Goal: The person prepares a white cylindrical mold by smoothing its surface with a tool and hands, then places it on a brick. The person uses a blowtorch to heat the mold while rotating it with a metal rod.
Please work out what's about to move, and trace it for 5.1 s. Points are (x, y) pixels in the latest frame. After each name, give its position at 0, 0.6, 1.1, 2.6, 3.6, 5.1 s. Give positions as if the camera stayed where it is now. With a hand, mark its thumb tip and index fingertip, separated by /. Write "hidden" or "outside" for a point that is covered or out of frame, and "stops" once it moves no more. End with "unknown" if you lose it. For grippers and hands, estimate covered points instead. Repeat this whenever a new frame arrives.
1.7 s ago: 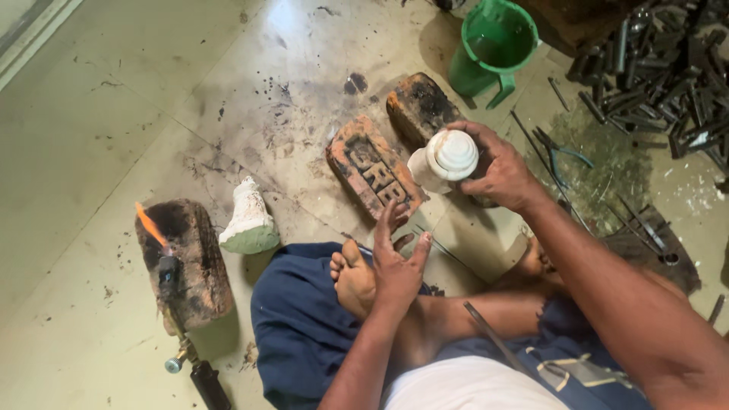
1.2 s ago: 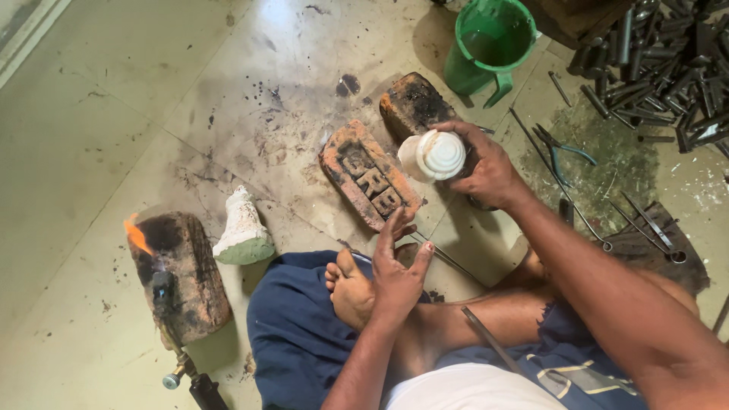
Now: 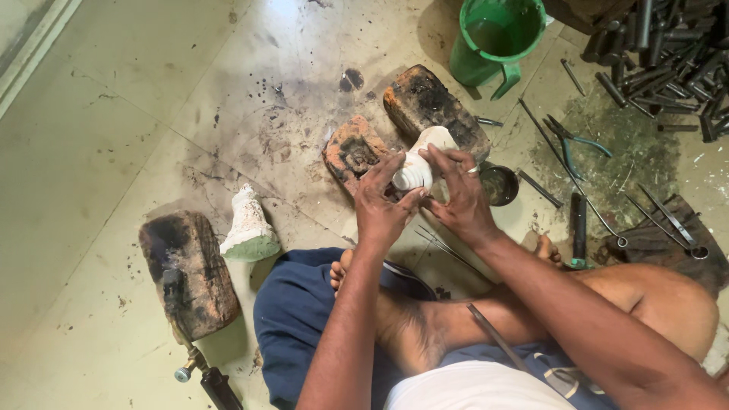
left hand: (423, 193)/(401, 156) (417, 198)/(401, 166) (411, 205)/(394, 175) (405, 184)/(386, 168) (404, 180)/(382, 166) (422, 201)/(399, 165)
right hand: (418, 203)/(428, 146) (413, 208)/(414, 161) (409, 215)/(410, 168) (407, 216)/(415, 167) (409, 216)/(417, 165) (401, 210)/(413, 159)

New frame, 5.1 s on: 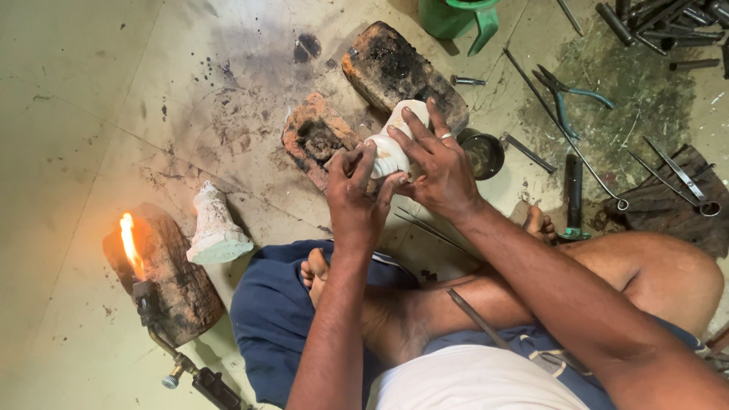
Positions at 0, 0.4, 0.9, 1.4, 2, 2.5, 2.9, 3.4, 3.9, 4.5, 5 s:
smooth white cylindrical mold: (395, 139) (394, 140) (395, 137) (403, 212) (397, 376) (425, 409) (431, 405) outside outside stops
left hand: (402, 176)/(373, 141) (399, 177)/(372, 142) (401, 175)/(371, 140) (417, 263)/(380, 188) outside/(386, 341) outside/(411, 344) outside/(394, 322) outside/(415, 348) outside/(378, 333) outside/(419, 359) outside/(415, 359)
right hand: (381, 188)/(389, 131) (388, 178)/(386, 129) (393, 173)/(388, 127) (403, 260)/(407, 169) outside/(405, 320) outside/(431, 371) outside/(421, 363) outside/(429, 376) outside/(420, 374) outside/(424, 367) outside/(421, 368)

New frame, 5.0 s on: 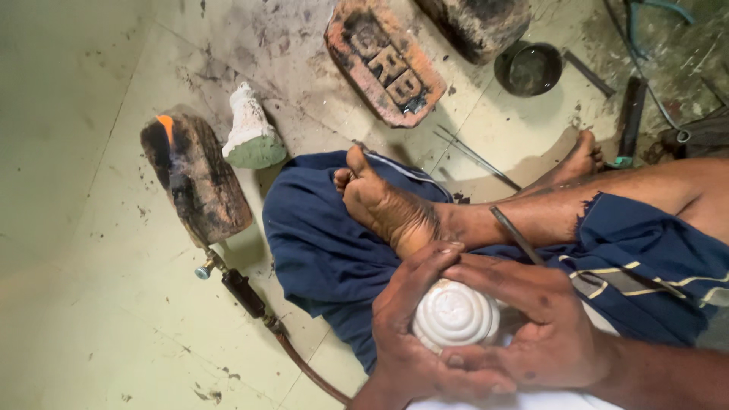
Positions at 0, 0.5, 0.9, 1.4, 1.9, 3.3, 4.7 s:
smooth white cylindrical mold: (456, 315) (450, 323) (447, 333) (451, 361) (445, 352) (447, 365) (479, 345)
left hand: (505, 379)/(448, 261) outside/(438, 276) (473, 390)/(442, 290) (487, 408)/(456, 332) outside/(463, 320) outside/(477, 353) (513, 399)/(478, 281)
right hand: (456, 362)/(455, 268) (478, 383)/(461, 276) (491, 382)/(468, 292) (484, 389)/(470, 314) (470, 376)/(461, 292) (474, 384)/(452, 310) (535, 388)/(517, 324)

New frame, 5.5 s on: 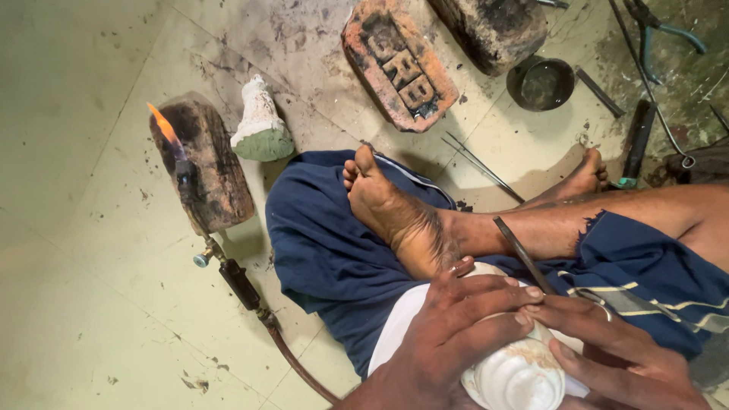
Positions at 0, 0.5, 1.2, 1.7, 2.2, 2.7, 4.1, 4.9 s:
smooth white cylindrical mold: (507, 353) (507, 358) (479, 353) (448, 297) (465, 295) (504, 310) (519, 329) (509, 327)
left hand: (529, 386)/(518, 322) (532, 397)/(500, 304) outside/(475, 307) (441, 357)/(446, 239) (452, 354)/(457, 232) (498, 374)/(525, 304) (513, 399)/(540, 319) (500, 394)/(529, 326)
right hand: (554, 389)/(544, 353) (563, 408)/(553, 351) outside/(534, 342) (489, 334)/(484, 285) (515, 305)/(493, 268) (545, 347)/(515, 271) (569, 382)/(535, 298) (552, 383)/(512, 305)

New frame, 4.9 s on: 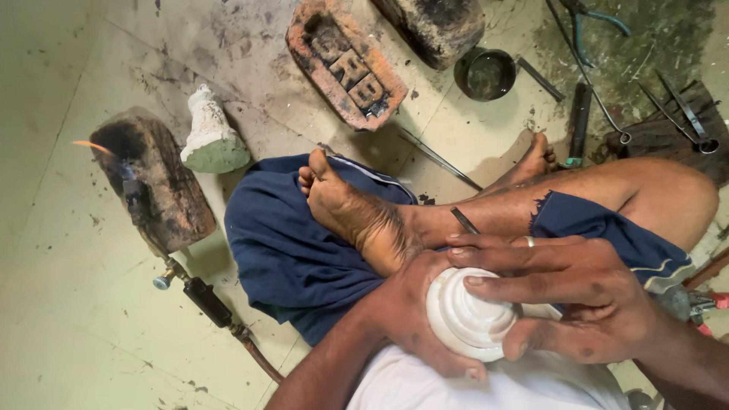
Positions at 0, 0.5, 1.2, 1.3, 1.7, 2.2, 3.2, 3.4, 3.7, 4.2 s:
smooth white cylindrical mold: (474, 312) (449, 308) (440, 258) (446, 256) (448, 270) (444, 284) (451, 259) (448, 267) (443, 261) (438, 199)
left hand: (472, 378)/(495, 308) (434, 374)/(463, 284) (476, 322)/(418, 190) (485, 328)/(416, 193) (511, 321)/(411, 212) (510, 308)/(425, 249) (506, 274)/(364, 239) (496, 270)/(398, 280) (498, 274)/(403, 275) (445, 204)/(432, 195)
right hand: (516, 361)/(473, 290) (496, 308)/(466, 270) (473, 280)/(466, 212) (481, 268)/(474, 204) (494, 262)/(467, 204) (497, 275)/(457, 211) (494, 253)/(465, 187) (483, 262)/(457, 203) (490, 255)/(467, 193) (455, 264)/(472, 154)

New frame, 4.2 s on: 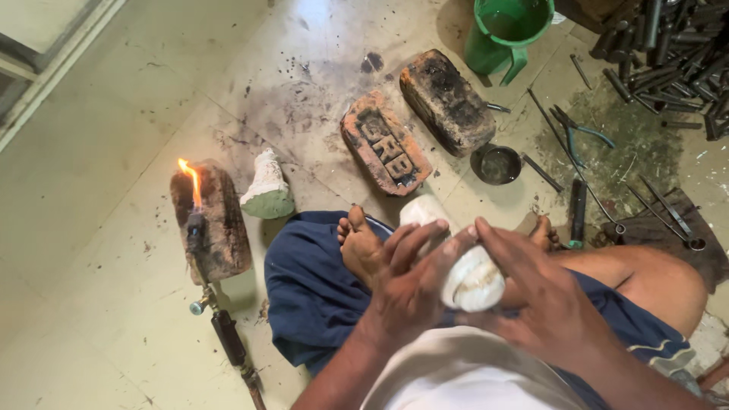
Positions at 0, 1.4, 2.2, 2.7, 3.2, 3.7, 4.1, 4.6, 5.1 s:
smooth white cylindrical mold: (454, 255) (423, 121) stops
long metal tweezers: (454, 226) (454, 226) (454, 226) (454, 226) (454, 226) (445, 222) (474, 226) (548, 168) (520, 170)
left hand: (460, 262)/(451, 247) (407, 203)/(365, 170) (435, 168)/(423, 145) (434, 166)/(423, 143) (432, 164)/(422, 142) (422, 162)/(401, 131) (331, 236)/(304, 210) (303, 280)/(261, 262) (299, 283)/(256, 265)
right hand: (466, 323)/(484, 223) (431, 177)/(451, 131) (450, 165)/(447, 129) (446, 167)/(446, 127) (445, 169)/(447, 116) (467, 239)/(464, 225) (497, 235)/(491, 225) (567, 188)/(568, 174) (544, 182)/(537, 187)

